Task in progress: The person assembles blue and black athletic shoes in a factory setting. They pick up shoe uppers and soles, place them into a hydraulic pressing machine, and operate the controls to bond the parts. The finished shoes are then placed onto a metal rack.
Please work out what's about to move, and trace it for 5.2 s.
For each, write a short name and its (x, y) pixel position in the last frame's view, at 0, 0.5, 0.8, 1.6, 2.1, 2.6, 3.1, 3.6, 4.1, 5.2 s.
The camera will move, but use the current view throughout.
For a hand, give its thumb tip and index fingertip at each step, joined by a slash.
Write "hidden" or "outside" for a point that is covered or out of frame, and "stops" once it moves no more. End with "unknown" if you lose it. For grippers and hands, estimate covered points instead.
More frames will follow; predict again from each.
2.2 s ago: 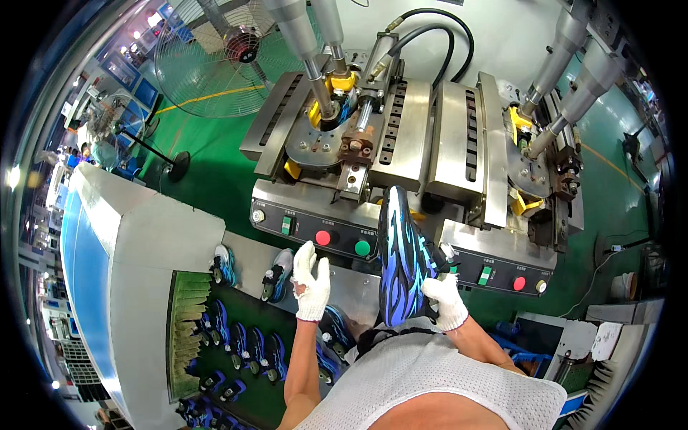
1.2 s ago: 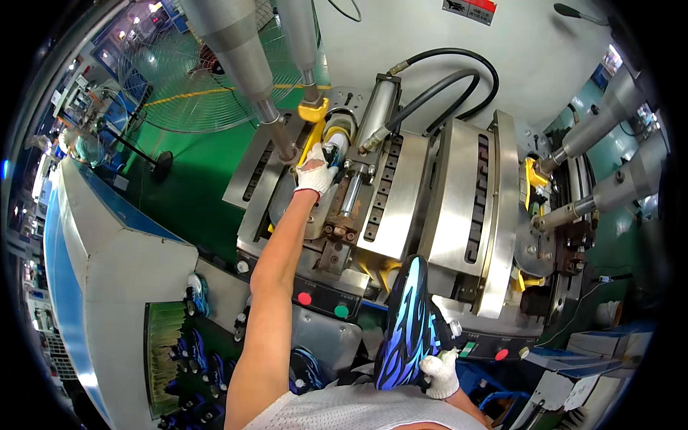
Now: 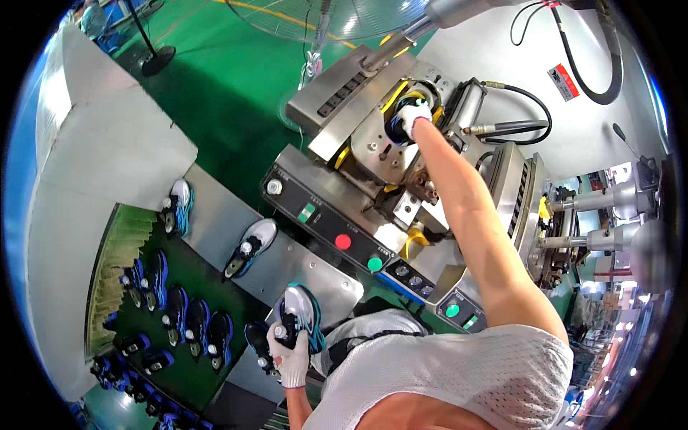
black and blue sneaker: (402, 121) (384, 119) (409, 110) hidden hidden hidden hidden hidden hidden hidden
white-toed black and turquoise sneaker: (299, 317) (305, 338) (289, 361) (210, 213) stops
black and blue sneaker: (219, 339) (219, 339) (219, 339) (218, 332) (217, 328) (237, 345) (447, 349) (483, 339) (516, 301) (516, 247)
white-toed black and turquoise sneaker: hidden hidden hidden hidden hidden hidden (549, 276) (513, 223) (536, 277) (316, 310)
left hand: (304, 334)/(280, 324) (311, 355)/(286, 351) (299, 367)/(276, 367) (228, 218)/(211, 206) (225, 337)/(211, 328) (222, 351)/(216, 332) (477, 320)/(478, 293) (499, 221)/(495, 201) (499, 268)/(502, 243) (332, 308)/(325, 295)
right hand: (399, 107)/(404, 107) (386, 104)/(388, 108) (396, 105)/(406, 98) (363, 327)/(372, 301) (367, 346)/(378, 323) (325, 356)/(321, 335) (454, 369)/(446, 337) (479, 358)/(480, 343) (505, 318)/(505, 310) (409, 298)/(427, 274)

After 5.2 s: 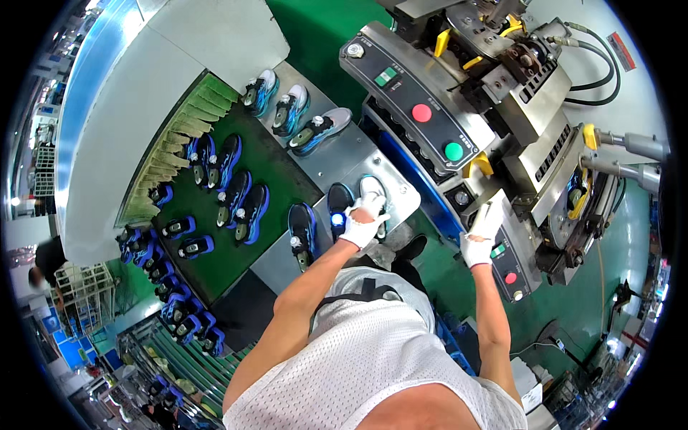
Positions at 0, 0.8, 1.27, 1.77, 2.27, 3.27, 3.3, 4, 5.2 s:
white-toed black and turquoise sneaker: (370, 204) (373, 222) (333, 227) (283, 277) (297, 297) (267, 350) (265, 355) outside hidden
white-toed black and turquoise sneaker: hidden hidden hidden outside outside outside outside (454, 429) hidden
left hand: (386, 217)/(382, 200) (372, 192)/(373, 197) (335, 212)/(329, 212) (312, 256)/(289, 257) (263, 352)/(250, 355) outside outside (453, 418)/(469, 419) (301, 364)/(284, 364)
right hand: (464, 229)/(487, 203) (373, 246)/(393, 218) (356, 244)/(348, 209) (334, 264)/(307, 244) (326, 270)/(322, 247) (297, 321)/(283, 313) (291, 325)/(279, 316) (400, 427)/(385, 426) (295, 292)/(286, 276)

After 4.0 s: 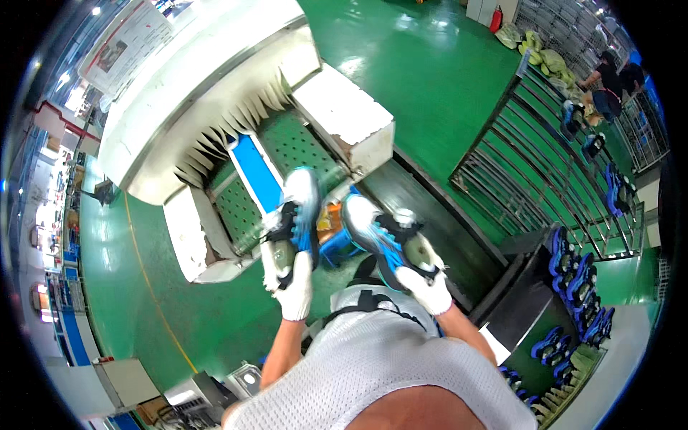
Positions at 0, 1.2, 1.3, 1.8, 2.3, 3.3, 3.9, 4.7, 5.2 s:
white-toed black and turquoise sneaker: outside outside outside outside outside (526, 361) (576, 301) (579, 239) (606, 115)
left hand: (305, 252)/(272, 234) (496, 316)/(512, 307) (494, 339)/(508, 332) (494, 359)/(506, 357) (490, 342)/(501, 332) (524, 329)/(509, 351) (573, 227)/(577, 209) (560, 172)/(562, 149) (554, 130)/(543, 95)
right hand: (398, 267)/(409, 230) (483, 375)/(486, 377) (467, 396)/(468, 398) outside outside (537, 356)/(539, 344) (559, 323)/(553, 303) (551, 262)/(550, 257) (563, 118)/(563, 114)

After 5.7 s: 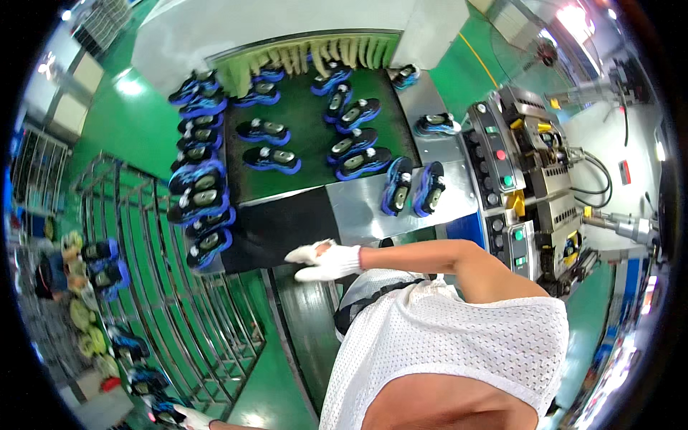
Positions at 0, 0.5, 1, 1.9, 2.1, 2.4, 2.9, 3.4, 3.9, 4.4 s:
black and blue sneaker: (545, 139) (545, 139) (545, 139) (545, 139) (545, 139) (543, 139) (548, 117) (465, 162) (459, 170) (361, 204)
white-toed black and turquoise sneaker: (167, 413) (168, 379) hidden hidden hidden hidden hidden hidden hidden hidden
black and blue sneaker: (363, 162) (363, 162) (360, 158) (539, 177) (548, 207) (550, 226) (560, 159) (528, 149) (531, 150) (543, 134)
left hand: (171, 408)/(170, 414) (330, 229)/(313, 212) (358, 166)/(349, 148) (543, 146)/(538, 138) (549, 144)/(550, 125) (539, 145)/(539, 131) (544, 117)/(539, 100) (463, 165)/(450, 150) (461, 179)/(443, 168) (364, 212)/(342, 208)
right hand: (301, 280)/(291, 259) (433, 225)/(430, 220) (473, 260)/(472, 261) (538, 197)/(528, 188) (551, 220)/(541, 210) (551, 240)/(548, 234) (563, 164)/(562, 163) (535, 144)/(538, 144) (532, 138)/(534, 143) (539, 126)/(552, 123)

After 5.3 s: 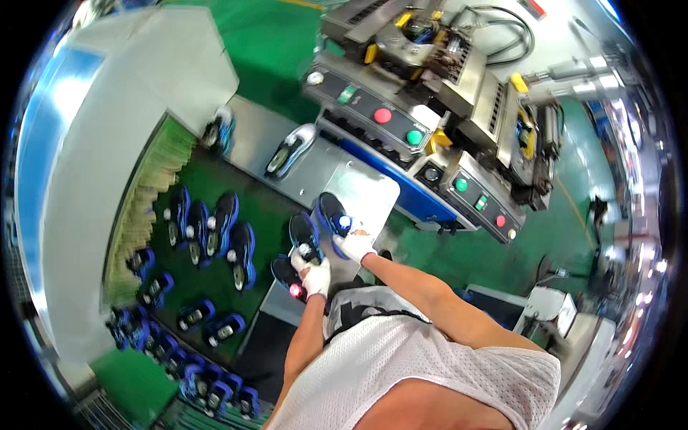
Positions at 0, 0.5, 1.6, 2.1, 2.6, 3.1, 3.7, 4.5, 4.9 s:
black and blue sneaker: (525, 134) (525, 134) (525, 134) (525, 134) (525, 134) (525, 134) (525, 134) (517, 133) (514, 150)
black and blue sneaker: (305, 241) (429, 250) hidden hidden hidden hidden hidden hidden hidden
black and blue sneaker: (337, 223) (456, 269) hidden hidden hidden hidden hidden hidden hidden
black and blue sneaker: (225, 330) hidden hidden (229, 332) (204, 299) (193, 301) (442, 178) (535, 225) (537, 139)
left hand: (325, 256)/(299, 248) (422, 276)/(411, 245) (502, 321)/(500, 317) (222, 310)/(210, 313) (193, 301)/(193, 305) (204, 289)/(198, 290) (457, 195)/(467, 184) (522, 133)/(510, 118) (509, 161)/(500, 138)
right hand: (335, 236)/(351, 220) (454, 280)/(455, 271) (539, 338)/(544, 340) (437, 263)/(439, 251) (430, 256)/(431, 241) (347, 259)/(342, 237) (443, 208)/(441, 185) (536, 238)/(534, 238) (538, 142)/(535, 146)

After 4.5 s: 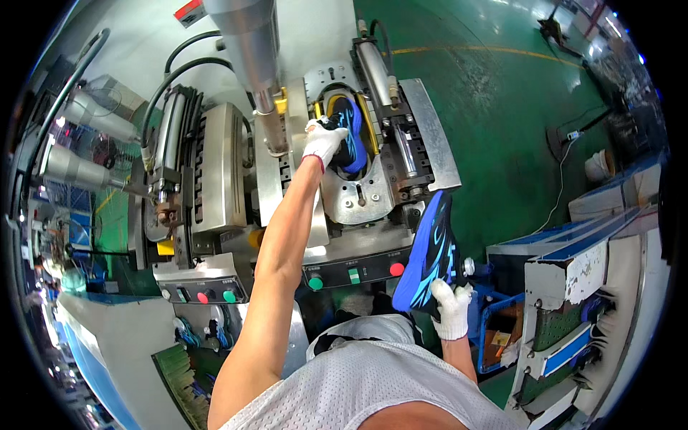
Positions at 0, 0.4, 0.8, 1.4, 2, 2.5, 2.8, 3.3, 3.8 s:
black and blue sneaker: (346, 134) (291, 250) (277, 368) (283, 362) stops
black and blue sneaker: (432, 256) (350, 137) (368, 120) (367, 100) stops
black and blue sneaker: (258, 395) (258, 395) (258, 395) (258, 395) (258, 392) (232, 377) (237, 351) (245, 295) (250, 282)
left hand: (347, 131)/(324, 127) (287, 281)/(266, 256) (283, 368)/(269, 371) (280, 378)/(268, 378) (259, 392)/(249, 393) (198, 386)/(199, 358) (193, 356)/(199, 315) (209, 321)/(201, 305) (181, 258)/(173, 246)
right hand: (434, 283)/(441, 272) (359, 135)/(371, 132) (354, 114)/(359, 109) (335, 265)/(315, 238) (308, 339)/(303, 319) (241, 365)/(245, 373) (261, 352)/(248, 336) (265, 316)/(254, 291) (269, 302)/(267, 292)

